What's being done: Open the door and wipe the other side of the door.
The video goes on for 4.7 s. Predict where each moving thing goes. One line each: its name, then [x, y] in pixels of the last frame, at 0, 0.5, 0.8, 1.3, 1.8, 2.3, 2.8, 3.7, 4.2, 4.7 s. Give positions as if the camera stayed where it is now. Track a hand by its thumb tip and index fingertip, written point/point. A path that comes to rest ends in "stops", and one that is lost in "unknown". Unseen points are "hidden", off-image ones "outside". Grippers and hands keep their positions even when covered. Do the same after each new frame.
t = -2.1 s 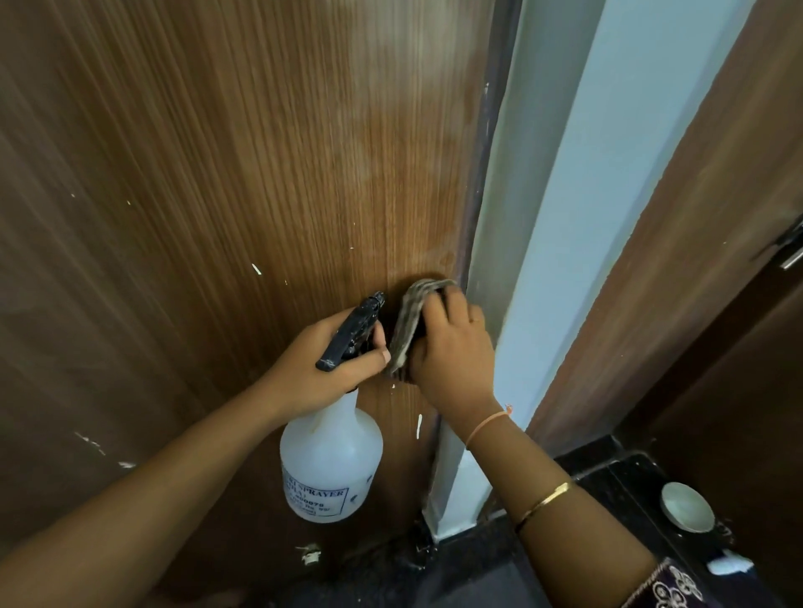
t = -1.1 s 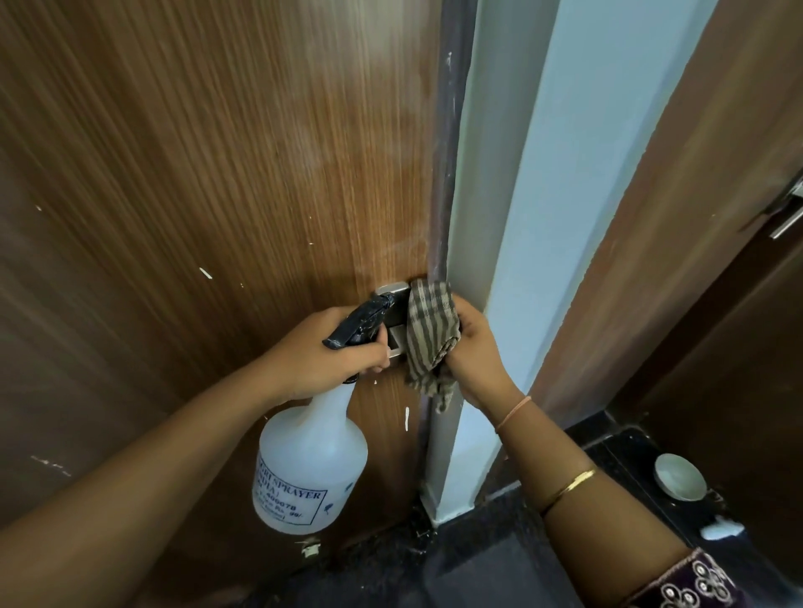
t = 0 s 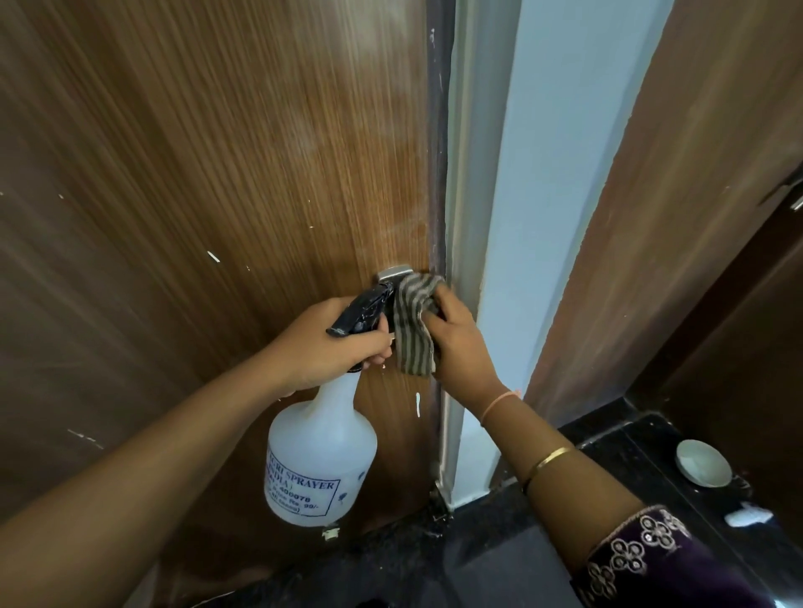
white spray bottle with black trigger: [325, 430] [333, 433] [325, 433] [344, 433] [345, 421] [344, 408] [343, 406] [334, 421] [330, 420] [330, 411]
checked cloth: [415, 321] [419, 322] [438, 367] [448, 331] [441, 325] [446, 365] [474, 311] [425, 341] [418, 346] [404, 360]
brown wooden door with metal lever handle: [211, 248] [211, 248] [208, 256] [219, 266] [220, 259] [211, 259] [194, 255] stops
left hand: [386, 336]/[390, 342] [387, 355]/[383, 347] [380, 358]/[376, 346] [381, 361]/[387, 351] [380, 354]/[384, 343] [378, 343]/[382, 336] [376, 341]/[378, 331] [378, 353]/[392, 339] [368, 349]/[392, 326] [371, 340]/[388, 320]
right hand: [421, 333]/[410, 299] [429, 341]/[422, 294] [442, 361]/[434, 358] [435, 321]/[443, 296] [431, 319]/[431, 320] [454, 340]/[443, 339] [511, 264]/[466, 250] [422, 293]/[407, 305] [445, 335]/[461, 296] [397, 348]/[398, 343]

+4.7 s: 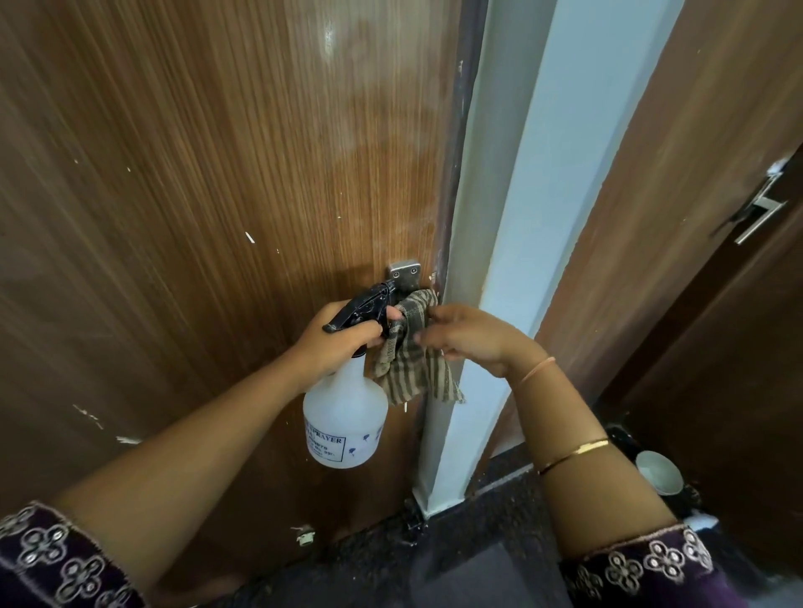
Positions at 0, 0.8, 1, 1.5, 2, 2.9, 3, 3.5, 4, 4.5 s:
white spray bottle with black trigger: [346, 395] [350, 384] [336, 392] [335, 390] [330, 391] [315, 392] [285, 401] [250, 384] [224, 383] [223, 382]
checked cloth: [414, 351] [418, 272] [411, 299] [421, 318] [417, 355] [389, 350] [387, 354] [363, 346] [365, 357] [438, 288]
left hand: [387, 330]/[403, 313] [375, 327]/[392, 306] [371, 331]/[381, 314] [367, 326]/[380, 315] [377, 332]/[385, 329] [380, 321]/[383, 326] [367, 315]/[365, 329] [335, 314]/[336, 327] [304, 322]/[311, 332] [302, 319]/[309, 329]
right hand: [408, 340]/[407, 336] [413, 294]/[402, 293] [418, 284]/[401, 280] [427, 295]/[425, 274] [423, 326]/[416, 311] [410, 324]/[409, 307] [407, 326]/[410, 310] [389, 331]/[395, 314] [397, 335]/[393, 326] [391, 292]/[389, 291]

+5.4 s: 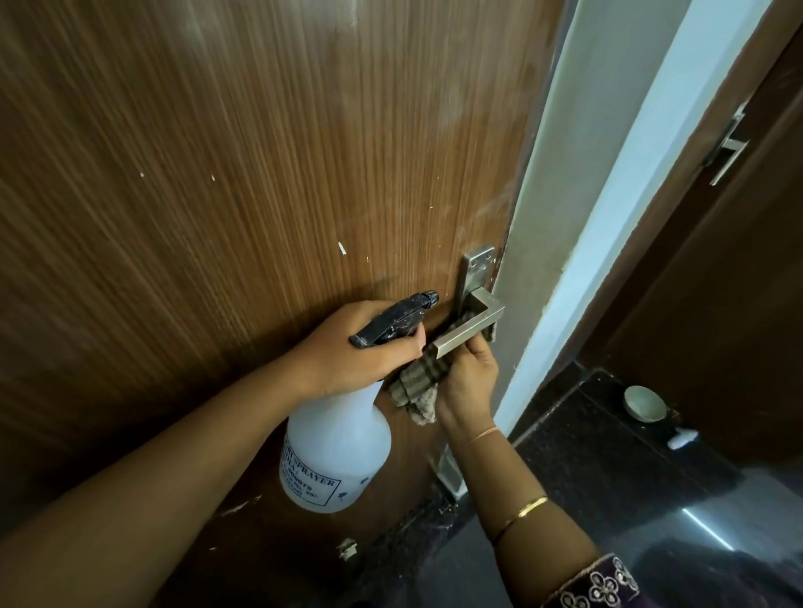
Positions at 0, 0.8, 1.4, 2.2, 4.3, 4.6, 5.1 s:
checked cloth: [427, 376] [424, 371] [435, 358] [517, 351] [468, 350] [409, 414] [477, 312]
left hand: [422, 340]/[410, 350] [424, 344]/[418, 346] [424, 347]/[424, 350] [448, 343]/[437, 358] [449, 356]/[431, 352] [443, 348]/[440, 363] [449, 350]/[446, 364]
right hand: [449, 339]/[444, 323] [450, 347]/[452, 332] [444, 327]/[434, 318] [548, 317]/[537, 302] [505, 312]/[482, 305] [488, 316]/[428, 322] [458, 335]/[450, 318]

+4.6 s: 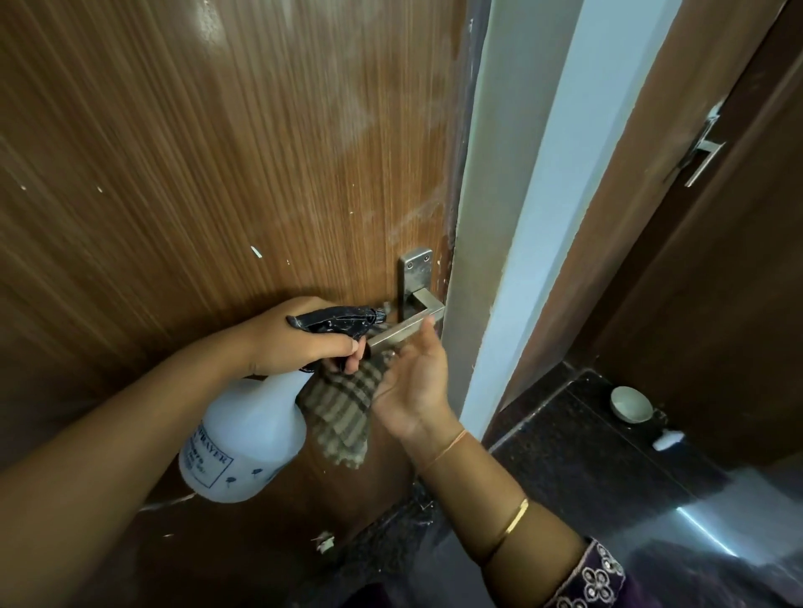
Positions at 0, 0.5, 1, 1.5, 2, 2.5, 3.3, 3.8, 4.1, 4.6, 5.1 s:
white spray bottle with black trigger: [255, 419] [249, 418] [234, 428] [229, 432] [204, 451] [245, 479] [312, 493] [294, 503] [258, 487] [259, 471] [261, 455]
checked cloth: [341, 407] [412, 311] [464, 334] [380, 309] [379, 334] [400, 332] [462, 403] [465, 315] [403, 310] [400, 338] [384, 360]
left hand: [363, 344]/[363, 358] [364, 347]/[364, 360] [347, 349]/[346, 364] [343, 354]/[350, 366] [327, 365]/[325, 379] [345, 376]/[339, 394] [430, 392]/[419, 416] [386, 389]/[379, 410] [349, 368]/[342, 388] unknown
right hand: [421, 315]/[367, 320] [393, 332]/[386, 316] [484, 281]/[479, 283] [373, 349]/[376, 330] [398, 331]/[385, 305] [436, 332]/[416, 298] [473, 363]/[429, 361] [477, 302]/[480, 281] [422, 319]/[418, 298] [425, 351]/[427, 315] [403, 340]/[383, 327]

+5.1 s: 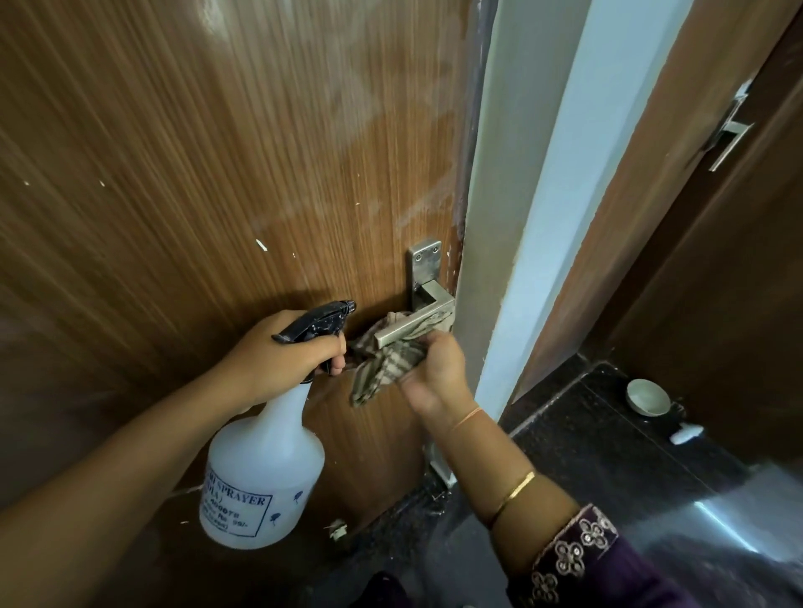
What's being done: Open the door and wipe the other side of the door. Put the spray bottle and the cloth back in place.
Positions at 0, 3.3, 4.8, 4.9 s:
white spray bottle with black trigger: [270, 448] outside outside outside
checked cloth: [393, 353] outside [486, 516] [465, 508]
brown wooden door with metal lever handle: [230, 249] [182, 315] [162, 329] [159, 324]
left hand: [345, 345]/[345, 358] outside [486, 533]/[468, 508] [456, 525]/[454, 502]
right hand: [412, 333]/[391, 320] [418, 347]/[441, 361] [414, 347]/[422, 360] [408, 339]/[417, 349]

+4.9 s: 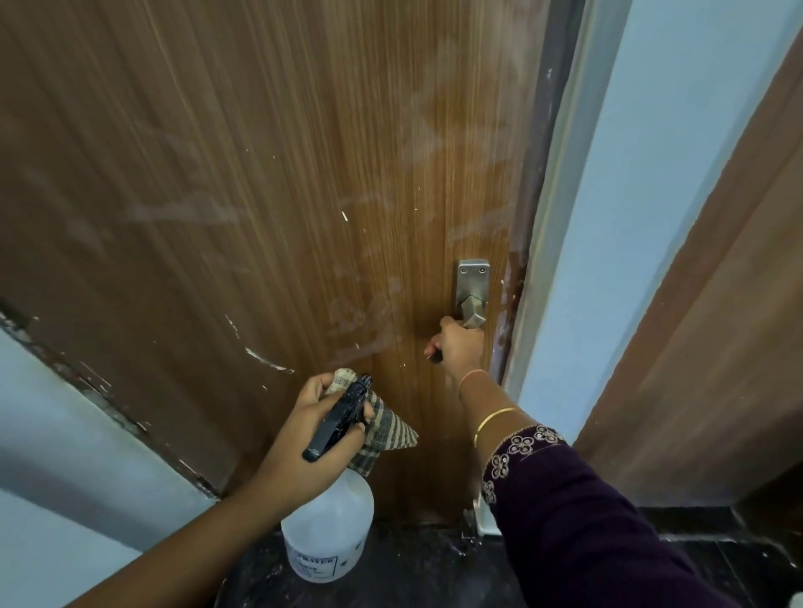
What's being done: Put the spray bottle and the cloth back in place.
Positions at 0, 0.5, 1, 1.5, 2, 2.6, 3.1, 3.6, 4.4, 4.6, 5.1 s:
white spray bottle with black trigger: [329, 499] [323, 458] [309, 473] [285, 491] [315, 496] outside outside hidden hidden hidden hidden
checked cloth: [378, 424] [366, 392] [356, 401] [333, 412] [354, 419] [283, 523] outside outside hidden hidden hidden
left hand: [363, 426]/[374, 417] [353, 395]/[365, 386] [343, 403]/[353, 396] [317, 418]/[333, 405] [343, 412]/[346, 403] [243, 546]/[240, 528] outside unknown
right hand: [442, 327]/[440, 334] [436, 312]/[436, 317] [427, 302]/[430, 295] [425, 283]/[420, 285] [362, 376]/[355, 372] [270, 494]/[265, 490] outside outside unknown

